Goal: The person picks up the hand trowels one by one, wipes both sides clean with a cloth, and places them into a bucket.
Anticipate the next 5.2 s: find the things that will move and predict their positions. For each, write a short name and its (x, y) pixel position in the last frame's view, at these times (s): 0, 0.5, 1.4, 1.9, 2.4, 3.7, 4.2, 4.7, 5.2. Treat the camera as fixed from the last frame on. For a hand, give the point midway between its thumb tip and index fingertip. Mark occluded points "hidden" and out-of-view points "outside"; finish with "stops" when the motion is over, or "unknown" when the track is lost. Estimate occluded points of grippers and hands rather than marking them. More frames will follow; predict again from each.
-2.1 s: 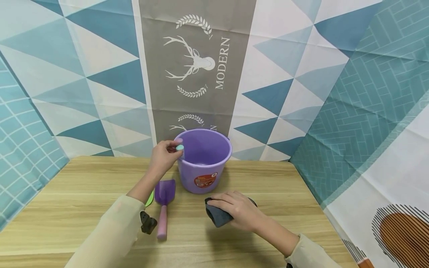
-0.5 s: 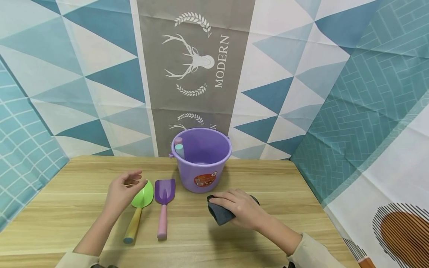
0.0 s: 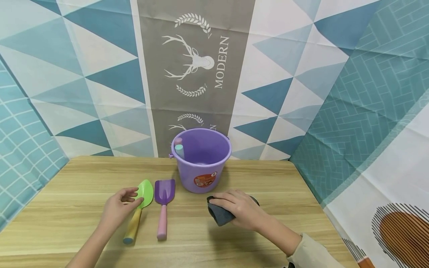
green trowel with yellow handle: (140, 207) (140, 207) (141, 207) (139, 206) (139, 205) (131, 201) (138, 202) (149, 205) (160, 210)
left hand: (135, 196) (133, 208) (132, 217) (128, 216) (127, 215) (115, 212) (120, 213) (130, 216) (140, 224)

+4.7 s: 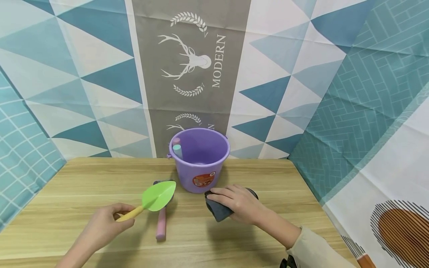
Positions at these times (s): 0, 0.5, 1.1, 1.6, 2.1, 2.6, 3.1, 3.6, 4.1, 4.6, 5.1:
green trowel with yellow handle: (144, 207) (156, 213) (172, 216) (185, 217) (187, 214) (188, 213) (185, 211) (189, 209) (191, 206) (188, 207) (185, 205)
dark gray cloth: (221, 209) (218, 207) (213, 208) (207, 212) (204, 214) (215, 209) (226, 201) (211, 211) (213, 210) (221, 206) (229, 195)
left hand: (128, 218) (139, 225) (157, 227) (169, 227) (175, 222) (174, 223) (170, 222) (177, 219) (179, 216) (175, 217) (171, 216)
right hand: (210, 205) (207, 204) (200, 204) (194, 207) (190, 206) (200, 201) (210, 195) (193, 204) (195, 204) (205, 198) (214, 186)

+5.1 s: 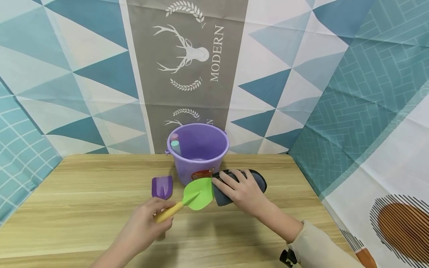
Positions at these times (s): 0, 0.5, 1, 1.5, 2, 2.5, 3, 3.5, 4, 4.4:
green trowel with yellow handle: (184, 203) (189, 204) (190, 205) (184, 202) (189, 198) (187, 198) (184, 200) (192, 201) (189, 202) (185, 202)
dark gray cloth: (228, 193) (215, 197) (214, 199) (226, 194) (214, 205) (219, 204) (227, 194) (215, 203) (223, 199) (231, 193)
left hand: (169, 214) (175, 215) (176, 216) (169, 213) (176, 209) (173, 209) (170, 212) (179, 213) (175, 214) (172, 215)
right hand: (213, 184) (197, 190) (196, 194) (210, 185) (193, 205) (200, 198) (211, 184) (196, 199) (207, 194) (219, 183)

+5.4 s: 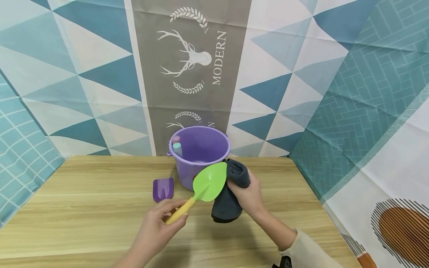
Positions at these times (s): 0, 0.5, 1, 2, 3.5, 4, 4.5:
green trowel with yellow handle: (196, 197) (197, 195) (197, 194) (199, 193) (201, 201) (207, 207) (198, 200)
dark gray cloth: (229, 194) (222, 200) (220, 210) (217, 212) (234, 187) (217, 211) (232, 193)
left hand: (183, 211) (185, 209) (186, 207) (187, 206) (185, 212) (191, 219) (182, 213)
right hand: (225, 172) (218, 180) (212, 191) (208, 192) (227, 173) (217, 191) (224, 179)

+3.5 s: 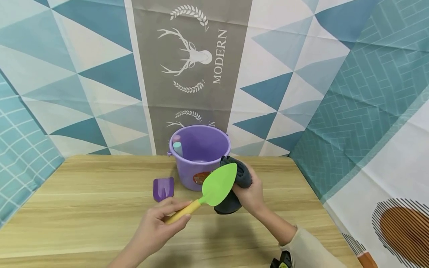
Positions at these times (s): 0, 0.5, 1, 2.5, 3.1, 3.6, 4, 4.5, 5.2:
green trowel with yellow handle: (202, 200) (208, 207) (199, 200) (187, 180) (186, 177) (186, 168) (184, 160) (184, 156) (183, 152)
dark gray cloth: (235, 186) (218, 211) (233, 192) (220, 208) (222, 213) stops
left hand: (186, 212) (192, 219) (183, 212) (171, 195) (168, 189) (164, 179) (163, 172) (162, 164) (165, 151)
right hand: (227, 173) (217, 190) (225, 179) (209, 203) (211, 208) (212, 210) stops

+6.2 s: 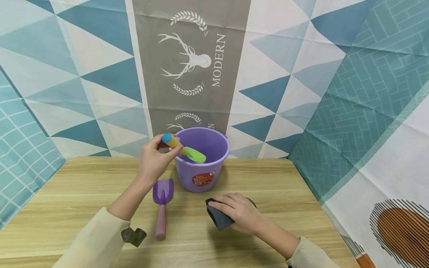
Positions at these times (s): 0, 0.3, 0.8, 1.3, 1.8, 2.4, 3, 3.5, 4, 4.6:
left hand: (173, 143) (174, 143) (176, 143) (178, 143) (180, 143) (181, 141) (185, 142) (183, 143) (183, 145) (181, 146)

